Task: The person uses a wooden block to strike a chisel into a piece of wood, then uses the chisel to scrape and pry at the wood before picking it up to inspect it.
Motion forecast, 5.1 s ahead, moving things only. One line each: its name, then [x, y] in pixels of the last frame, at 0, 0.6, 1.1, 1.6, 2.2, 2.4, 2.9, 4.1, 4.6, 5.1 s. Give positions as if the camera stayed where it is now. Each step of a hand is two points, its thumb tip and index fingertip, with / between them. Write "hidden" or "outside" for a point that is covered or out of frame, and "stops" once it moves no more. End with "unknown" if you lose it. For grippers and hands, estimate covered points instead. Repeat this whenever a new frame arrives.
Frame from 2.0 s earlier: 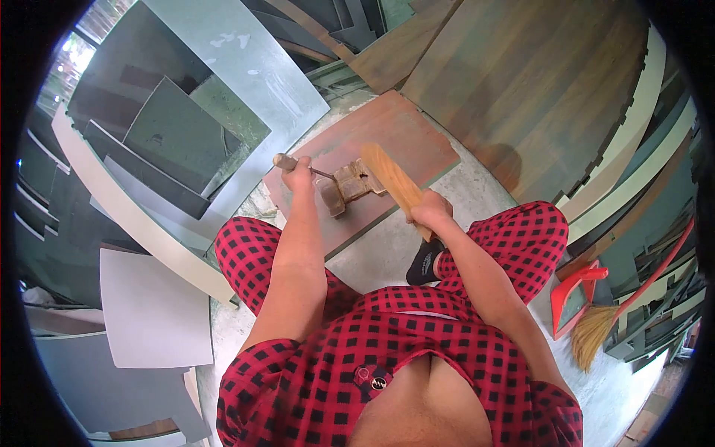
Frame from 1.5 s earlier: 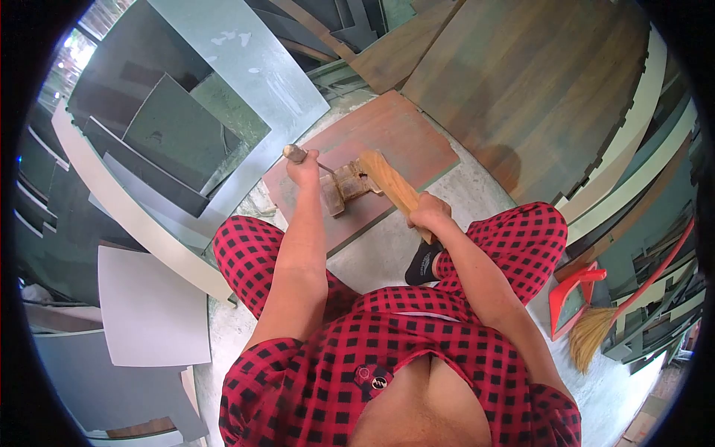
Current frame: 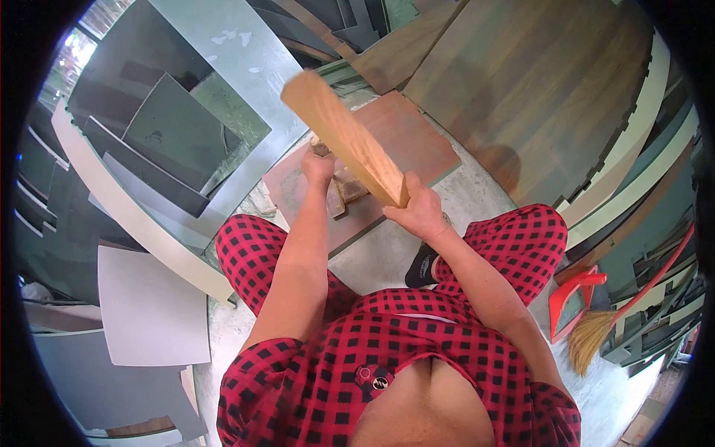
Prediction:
wood-handled chisel: [323, 154] [310, 164] [299, 172] [314, 160] [316, 156] [313, 156] [320, 156] [301, 175] [316, 171] [323, 169]
long light wooden block: [350, 144] [349, 171] [401, 192] [385, 162] [356, 113] [345, 159] [358, 167] [398, 85] [416, 86] [330, 114]
left hand: [332, 151]/[323, 149] [326, 146]/[322, 144] [302, 159]/[295, 164] [322, 152]/[314, 153] [327, 150]/[317, 150] [326, 149]/[318, 147] [331, 150]/[322, 149] [311, 166]/[306, 171] [328, 165]/[317, 166] [336, 167]/[327, 164]
right hand: [389, 209]/[404, 184] [393, 220]/[404, 194] [413, 223]/[425, 206] unknown

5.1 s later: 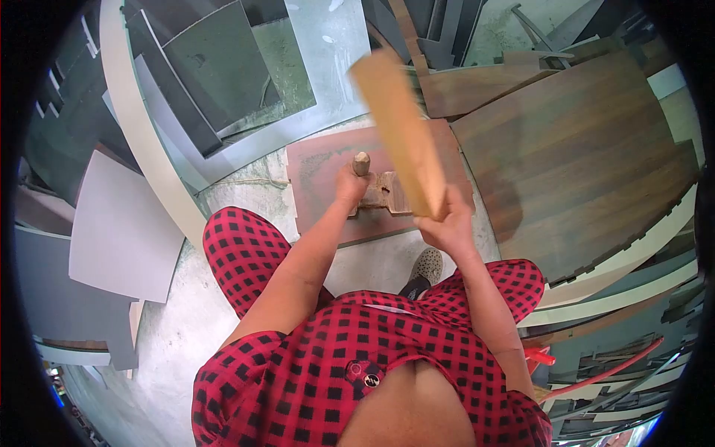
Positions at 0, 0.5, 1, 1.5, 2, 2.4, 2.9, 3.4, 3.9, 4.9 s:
wood-handled chisel: [359, 172] [359, 176] [358, 180] [332, 181] [351, 179] [349, 181] [343, 180] [326, 184] [384, 198] [354, 178]
long light wooden block: [403, 136] [398, 156] [381, 181] [424, 189] [424, 185] [383, 189] [388, 190] [415, 222] stops
left hand: [372, 176]/[364, 169] [370, 181]/[364, 174] [374, 183]/[370, 173] [349, 181]/[343, 176] [361, 182]/[357, 178] [365, 182]/[362, 175] [355, 183]/[351, 175] [334, 183]/[330, 176] [392, 209]/[389, 193] [364, 186]/[355, 181]
right hand: [416, 217]/[432, 191] [413, 230]/[427, 205] [417, 249]/[426, 220] [423, 235]/[431, 219] [423, 236]/[435, 221] [413, 249]/[427, 226] [411, 251]/[424, 229] [428, 256]/[442, 236] stops

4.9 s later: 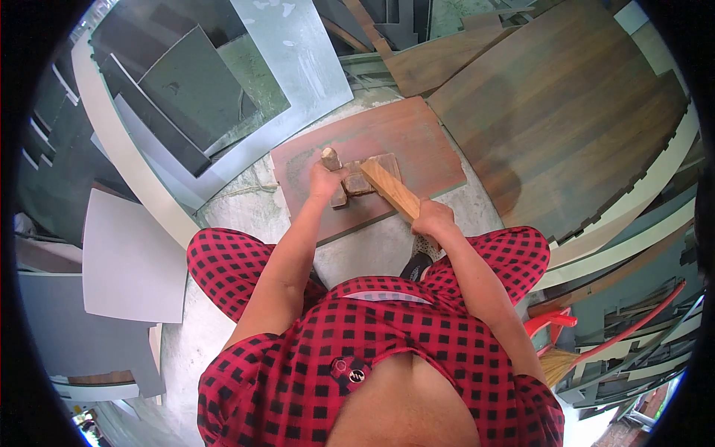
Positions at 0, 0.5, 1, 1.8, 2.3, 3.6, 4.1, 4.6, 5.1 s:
wood-handled chisel: [334, 167] [337, 167] [339, 168] [342, 170] [337, 169] [338, 171] [338, 171] [337, 173] [307, 186]
long light wooden block: [397, 194] [397, 193] [373, 136] [367, 161] [377, 164] [362, 162] [367, 152] [373, 167] [404, 194]
left hand: [345, 172]/[336, 170] [349, 171]/[339, 168] [351, 174]/[344, 169] [353, 174]/[349, 166] [346, 174]/[339, 171] [350, 176]/[344, 169] [350, 176]/[344, 171] [349, 176]/[344, 175] [310, 181]/[308, 179]
right hand: [418, 231]/[426, 208] [417, 232]/[427, 206] [400, 211]/[412, 182] [406, 215]/[417, 194] [397, 219]/[406, 198] [396, 223]/[411, 198] [396, 219]/[409, 195] [399, 220]/[412, 197] [416, 228]/[429, 208]

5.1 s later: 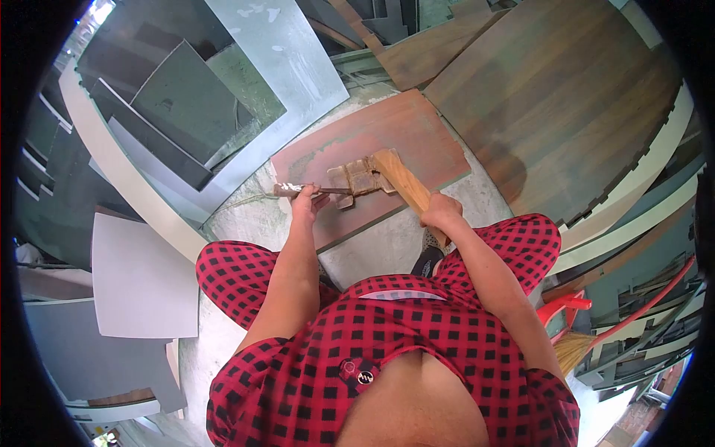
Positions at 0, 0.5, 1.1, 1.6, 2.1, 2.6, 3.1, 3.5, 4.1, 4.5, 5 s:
wood-handled chisel: [311, 190] [352, 163] [338, 165] [343, 167] [334, 170] [325, 173] [316, 176] [343, 169] [331, 163] [334, 164] [338, 166]
long light wooden block: [409, 190] [407, 189] [408, 188] [371, 162] [366, 166] [365, 169] [405, 181] [399, 183] [400, 184] [387, 175] [368, 162]
left hand: [313, 185]/[312, 183] [365, 170]/[357, 165] [348, 166]/[343, 167] [359, 166]/[351, 161] [356, 168]/[349, 160] [354, 170]/[346, 162] [324, 171]/[319, 169] [354, 175]/[349, 167] [338, 160]/[332, 158] [343, 162]/[339, 163] [353, 164]/[345, 158]
right hand: [425, 223]/[435, 202] [427, 224]/[435, 201] [429, 223]/[437, 199] [410, 210]/[426, 186] [408, 218]/[422, 194] [408, 219]/[418, 195] [416, 214]/[429, 200] stops

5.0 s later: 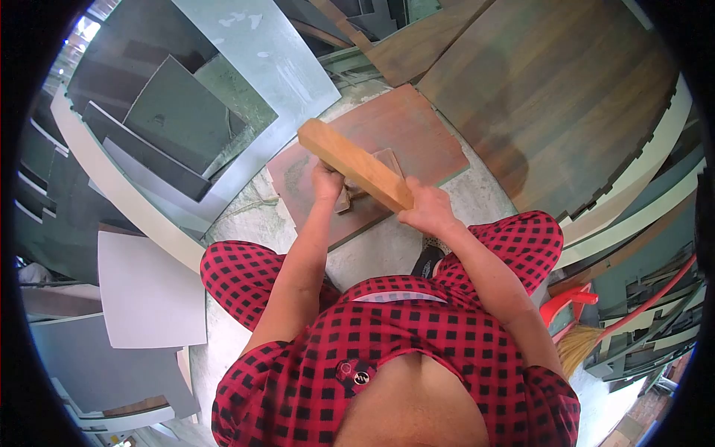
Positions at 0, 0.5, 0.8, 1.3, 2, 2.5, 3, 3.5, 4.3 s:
wood-handled chisel: [331, 170] [330, 168] [330, 170] [309, 182] [331, 165] [328, 172] [335, 172] [340, 174] [341, 174]
long light wooden block: [356, 167] [358, 170] [355, 170] [406, 194] [405, 193] [403, 191] [386, 167] [357, 149] [362, 148]
left hand: [345, 167]/[338, 162] [340, 165]/[337, 161] [344, 167]/[339, 163] [314, 179]/[310, 173] [344, 170]/[338, 166] [338, 173]/[333, 173] [346, 175]/[338, 174] [350, 176]/[345, 168] [351, 178]/[346, 172]
right hand: [399, 214]/[413, 191] [399, 220]/[411, 196] [401, 220]/[411, 197] [422, 222]/[432, 202] [424, 220]/[431, 202] [424, 222]/[430, 201] [415, 217]/[423, 189] [402, 217]/[414, 188] [399, 218]/[414, 193]

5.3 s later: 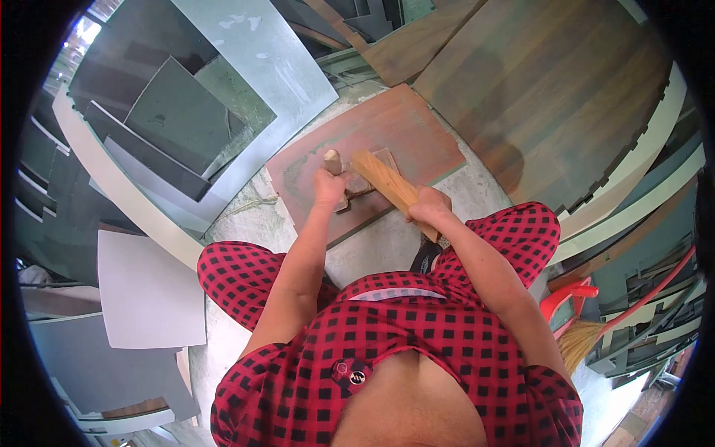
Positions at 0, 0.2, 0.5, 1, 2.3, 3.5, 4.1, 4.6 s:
wood-handled chisel: [335, 170] [327, 171] [333, 170] [336, 171] [330, 165] [328, 168] [317, 173] [358, 174]
long light wooden block: [392, 191] [388, 183] [356, 143] [351, 141] [380, 160] [353, 162] [382, 167] [402, 184]
left hand: [349, 175]/[341, 172] [341, 172]/[335, 172] [341, 173]/[337, 172] [348, 173]/[343, 169] [341, 167]/[336, 163] [339, 164]/[335, 162] [327, 170]/[325, 168] [359, 180]/[352, 169]
right hand: [410, 219]/[420, 200] [409, 216]/[418, 196] [394, 206]/[407, 181] [392, 205]/[406, 181] [398, 204]/[412, 186] [396, 211]/[408, 188] [400, 206]/[412, 188] [417, 215]/[428, 193]

